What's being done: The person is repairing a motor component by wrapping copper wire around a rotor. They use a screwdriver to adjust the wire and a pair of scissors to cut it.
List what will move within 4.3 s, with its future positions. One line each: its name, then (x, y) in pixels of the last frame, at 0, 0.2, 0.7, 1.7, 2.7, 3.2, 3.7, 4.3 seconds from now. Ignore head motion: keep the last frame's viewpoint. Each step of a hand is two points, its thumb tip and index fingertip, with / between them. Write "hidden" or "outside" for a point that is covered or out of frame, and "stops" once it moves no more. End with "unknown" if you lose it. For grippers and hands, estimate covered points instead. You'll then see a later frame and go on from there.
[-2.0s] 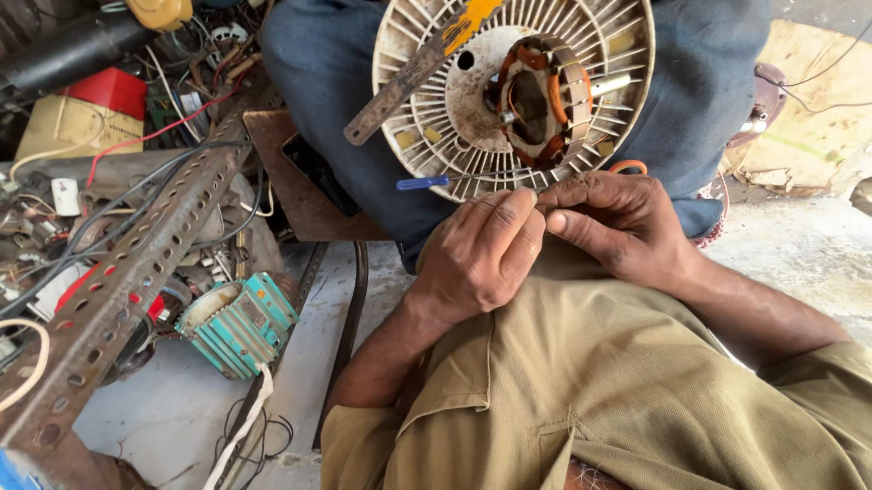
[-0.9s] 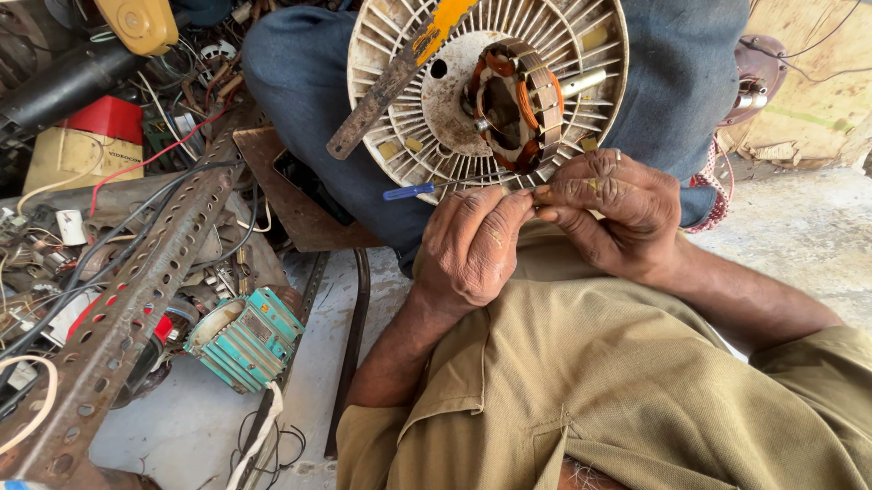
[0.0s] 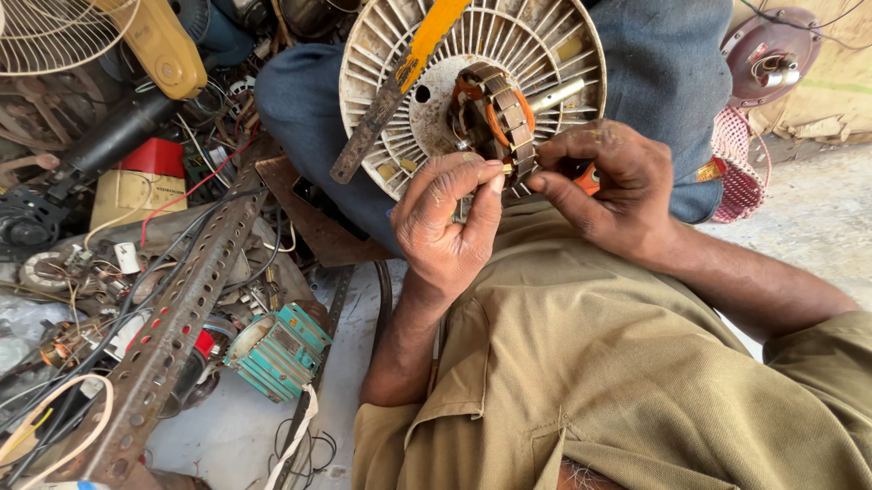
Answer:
motor stator ring with copper windings: (496, 120) (496, 116) (498, 110) (495, 122) (484, 130) stops
small yellow insulation piece: (407, 165) (407, 165) (407, 165) hidden hidden (530, 202) (534, 200) (501, 163)
left hand: (495, 178)/(488, 167) (506, 169)/(501, 157) (518, 167)/(513, 153) (428, 169)/(420, 162) (407, 169)/(392, 173) (516, 219)/(506, 200) (524, 222)/(514, 207) (493, 172)/(488, 160)
right hand: (535, 184)/(549, 160) (531, 182)/(548, 155) (530, 176)/(544, 149) (514, 205)/(540, 132) (521, 187)/(539, 138) (536, 207)/(535, 187) (550, 205)/(541, 180) (516, 185)/(532, 149)

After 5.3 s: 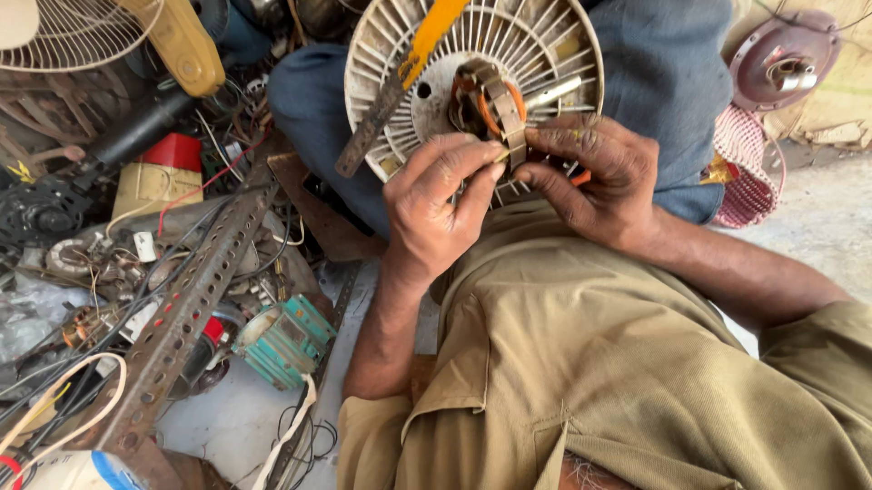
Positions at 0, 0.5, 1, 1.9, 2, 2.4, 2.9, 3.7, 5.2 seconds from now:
small yellow insulation piece: (501, 155) (505, 152) (501, 153) (528, 197) (527, 195) (523, 188) (520, 189) (511, 154) hidden
left hand: (493, 164)/(490, 147) (499, 169)/(503, 154) (498, 163)/(493, 136) (520, 209)/(519, 193) (515, 204)/(503, 197) (511, 202)/(507, 190) (521, 197)/(506, 177) (502, 167)/(497, 154) (510, 160)/(504, 153)
right hand: (520, 179)/(532, 139) (519, 181)/(531, 142) (522, 180)/(533, 138) (534, 209)/(526, 203) (536, 214)/(523, 204) (540, 197)/(536, 190) (539, 203)/(534, 184) (527, 182)/(546, 146) (521, 181)/(539, 142)

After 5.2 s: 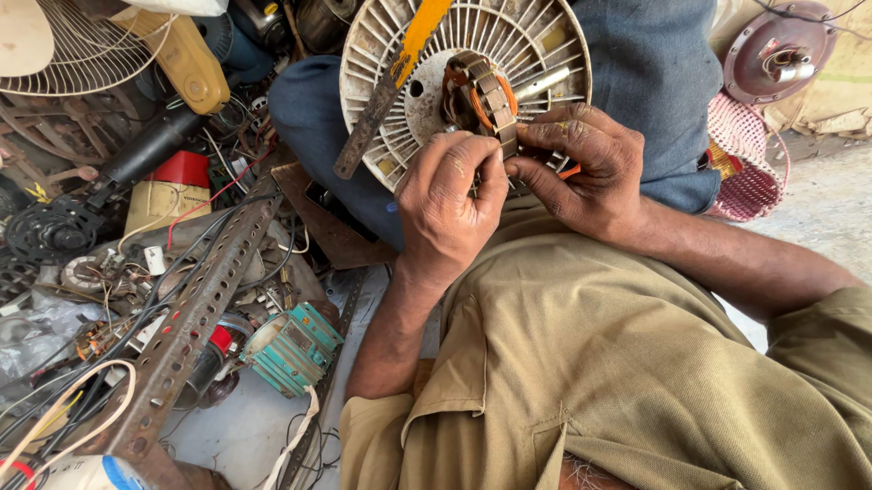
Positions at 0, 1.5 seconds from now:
motor stator ring with copper windings: (481, 106) (472, 133)
left hand: (498, 149)/(491, 141) (412, 181)/(401, 173)
right hand: (511, 170)/(526, 129) (497, 186)/(514, 136)

